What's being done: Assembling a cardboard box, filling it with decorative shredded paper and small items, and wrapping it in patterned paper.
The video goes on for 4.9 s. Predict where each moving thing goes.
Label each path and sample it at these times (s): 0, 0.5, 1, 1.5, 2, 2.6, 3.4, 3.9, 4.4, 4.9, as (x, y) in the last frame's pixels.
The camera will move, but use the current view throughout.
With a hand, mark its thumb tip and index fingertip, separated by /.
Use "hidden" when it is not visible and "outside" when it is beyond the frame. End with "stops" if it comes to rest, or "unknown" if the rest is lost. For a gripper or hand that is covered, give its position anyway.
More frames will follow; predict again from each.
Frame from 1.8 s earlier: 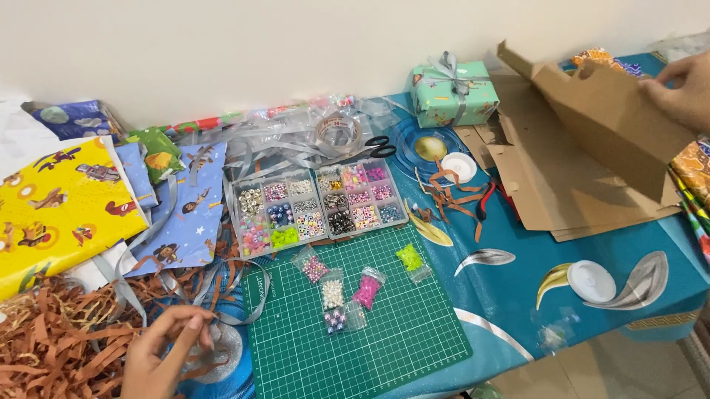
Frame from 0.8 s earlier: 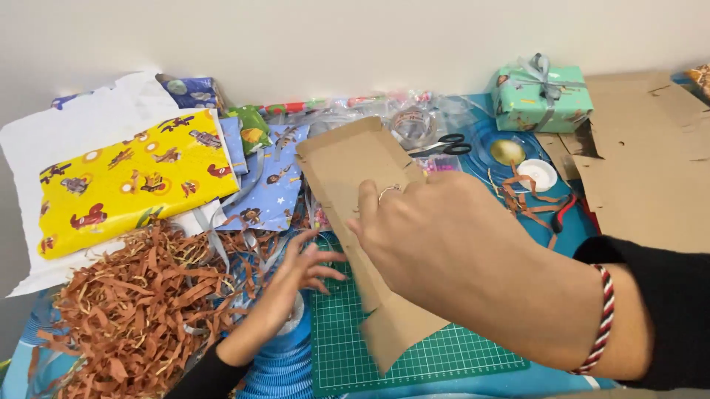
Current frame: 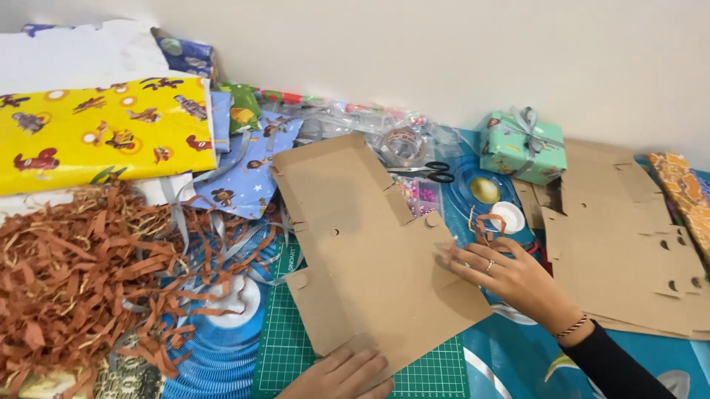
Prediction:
brown cardboard box: (372, 255) (363, 272) (341, 284) (336, 257) (344, 246) (338, 242) (337, 238) (340, 228) (337, 226) (368, 214)
left hand: (374, 388)/(387, 377) (341, 391)/(352, 378) (428, 390)/(430, 371) (366, 345)/(360, 353) (388, 304)/(377, 313) (376, 339)/(381, 319) (373, 347)/(382, 289) (367, 334)/(375, 291) (384, 348)/(385, 314) (306, 327)/(312, 298)
right hand: (477, 276)/(444, 254) (459, 299)/(435, 276) (435, 323)/(418, 308) (440, 330)/(430, 309) (405, 333)/(402, 321) (395, 331)/(388, 320) (400, 336)/(402, 335) (431, 291)/(431, 256) (377, 340)/(372, 292) (452, 283)/(438, 267)

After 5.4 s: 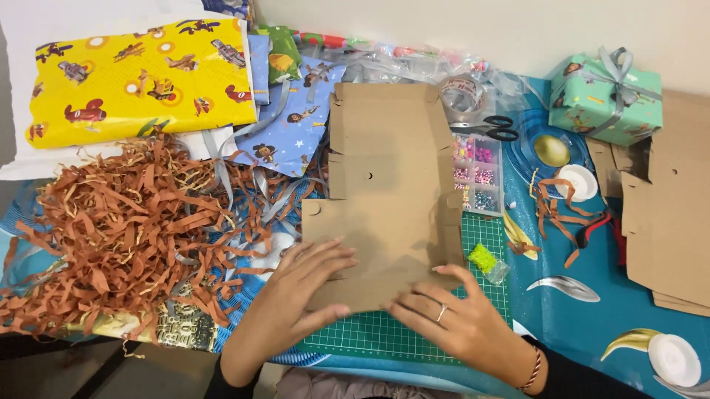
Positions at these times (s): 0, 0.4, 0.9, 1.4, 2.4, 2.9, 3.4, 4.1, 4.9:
brown cardboard box: (388, 199) (412, 221) (431, 234) (424, 234) (411, 245) (379, 265) (376, 265) (371, 265) (384, 263)
left hand: (353, 317)/(355, 267) (373, 308)/(381, 298) (407, 340)/(419, 337) (438, 343)/(443, 333) (453, 325)/(465, 318) (450, 334)/(476, 316) (451, 335)/(477, 317) (463, 338)/(479, 310) (372, 333)/(370, 316)
right hand: (410, 321)/(391, 302) (477, 306)/(476, 291) (479, 313)/(490, 319) (447, 343)/(440, 350) (469, 355)/(467, 357) (480, 334)/(473, 342) (474, 334)/(473, 328) (478, 327)/(505, 309) (431, 336)/(415, 330)

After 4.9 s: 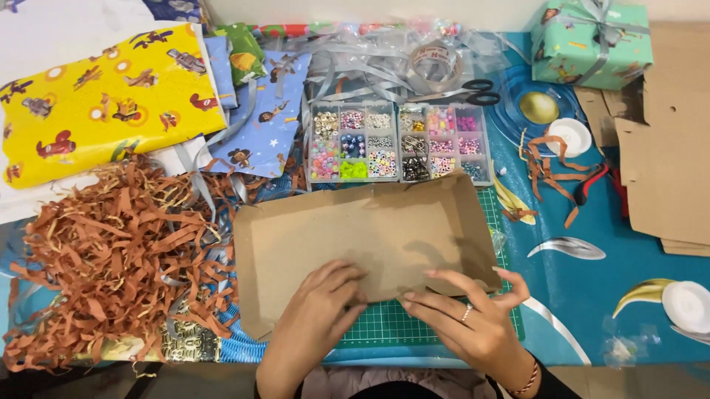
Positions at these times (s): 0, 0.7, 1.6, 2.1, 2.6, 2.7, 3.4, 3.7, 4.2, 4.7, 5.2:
brown cardboard box: (366, 242) (375, 242) (381, 236) (381, 236) (381, 233) (388, 231) (384, 237) (379, 234) (384, 243) (387, 249) (393, 243)
left hand: (362, 313)/(358, 297) (404, 292)/(418, 272) (389, 302)/(421, 276) (391, 299)/(418, 270) (404, 300)/(425, 251) (408, 309)/(427, 247) (378, 185)/(365, 153) (363, 178)/(372, 172) (368, 179)/(375, 182) (360, 184)/(369, 188) (395, 174)/(408, 155)
right hand: (420, 309)/(402, 306) (413, 312)/(403, 316) (418, 307)/(405, 307) (422, 310)/(412, 308) (425, 292)/(429, 282) (424, 292)/(426, 274) (404, 169)/(397, 146) (415, 156)/(408, 154) (410, 160)/(409, 164) (416, 159)/(414, 166) (410, 165)/(400, 132)

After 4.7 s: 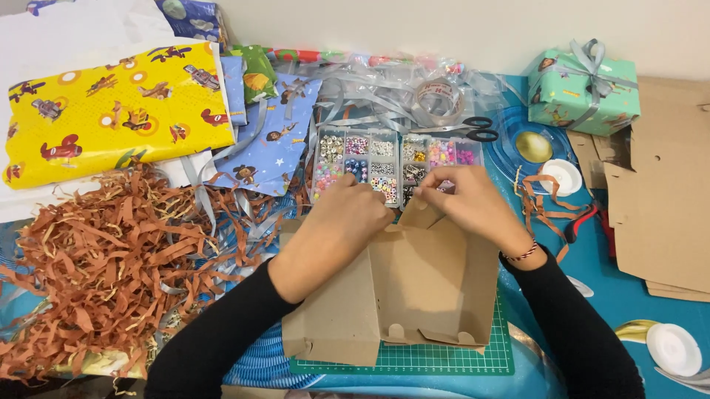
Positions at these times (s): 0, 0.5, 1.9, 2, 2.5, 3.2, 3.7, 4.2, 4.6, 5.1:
brown cardboard box: (390, 283) (397, 278) (400, 289) (400, 289) (400, 293) (400, 290) (403, 270) (376, 260) (379, 249) (327, 293)
left hand: (368, 217)/(376, 221) (403, 211)/(416, 194) (403, 220)/(417, 201) (402, 221)/(414, 197) (394, 221)/(392, 225) (405, 226)/(405, 225) (310, 203)/(282, 174) (292, 230)/(279, 174) (299, 206)/(290, 163) (421, 336)/(390, 312)
right hand: (422, 196)/(420, 202) (416, 202)/(408, 169) (418, 210)/(406, 194) (418, 211)/(406, 196) (413, 238)/(411, 219) (418, 235)/(418, 234) (451, 230)/(441, 232) (450, 239)/(450, 250) (466, 196)/(474, 175) (419, 305)/(424, 300)

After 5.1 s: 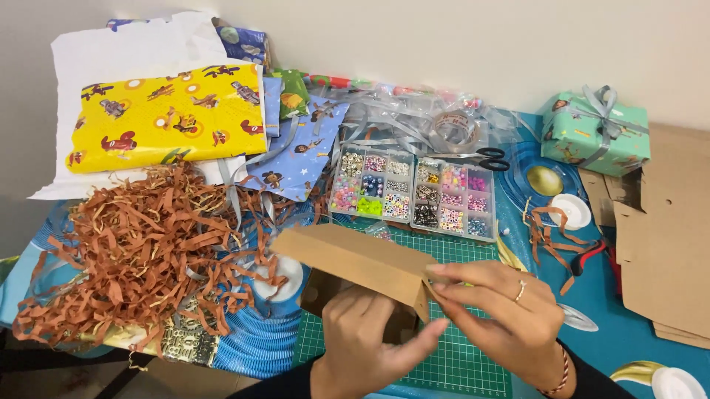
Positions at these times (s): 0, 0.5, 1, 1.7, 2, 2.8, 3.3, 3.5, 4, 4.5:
brown cardboard box: (355, 277) (358, 267) (361, 261) (371, 262) (393, 277) (400, 264) (410, 270) (406, 270) (409, 273) (415, 265)
left hand: (439, 321)/(411, 299) (417, 306)/(401, 297) (415, 306)/(398, 298) (434, 342)/(424, 282) (340, 278)/(297, 267) (350, 260)/(338, 237) (357, 281)/(350, 273) (359, 288)/(351, 280) (366, 297)/(355, 290) (374, 304)/(371, 275)
right hand: (437, 297)/(443, 290) (436, 311)/(445, 302) (427, 310)/(433, 303) (429, 290)/(445, 248) (477, 257)/(489, 222) (395, 287)/(394, 270) (387, 297)/(394, 272) (386, 310)/(396, 276) (389, 304)/(392, 284) (384, 291)/(391, 276)

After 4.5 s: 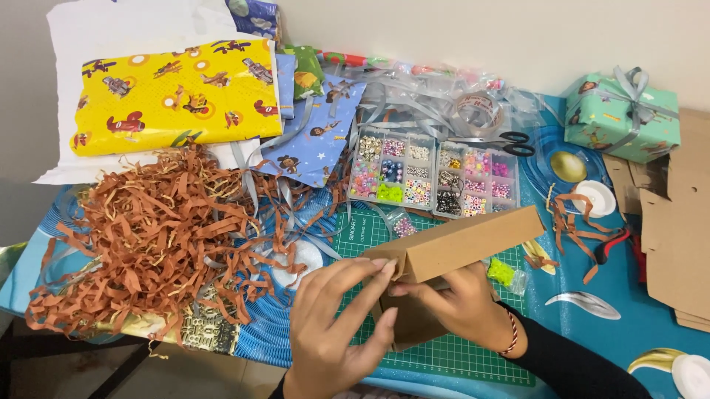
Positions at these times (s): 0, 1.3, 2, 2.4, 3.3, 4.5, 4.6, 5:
brown cardboard box: (444, 268) (323, 220) stops
clump of brown shredded paper: (158, 224) (132, 221) (111, 218) (109, 156) (317, 232) (326, 246) (329, 248) (309, 259)
left hand: (395, 305)/(392, 276) (172, 252)/(153, 230) (167, 234)/(55, 209) (148, 199)/(108, 173) (147, 268)/(132, 201) (265, 278)/(274, 252) (263, 271)/(269, 249) (228, 249)/(234, 228)
right hand: (401, 288)/(408, 272) (202, 246)/(173, 217) (179, 208)/(161, 200) (125, 114)/(103, 111) (378, 224)/(356, 206) (301, 278)/(302, 246) (292, 281)/(278, 235) (322, 255)/(297, 245)

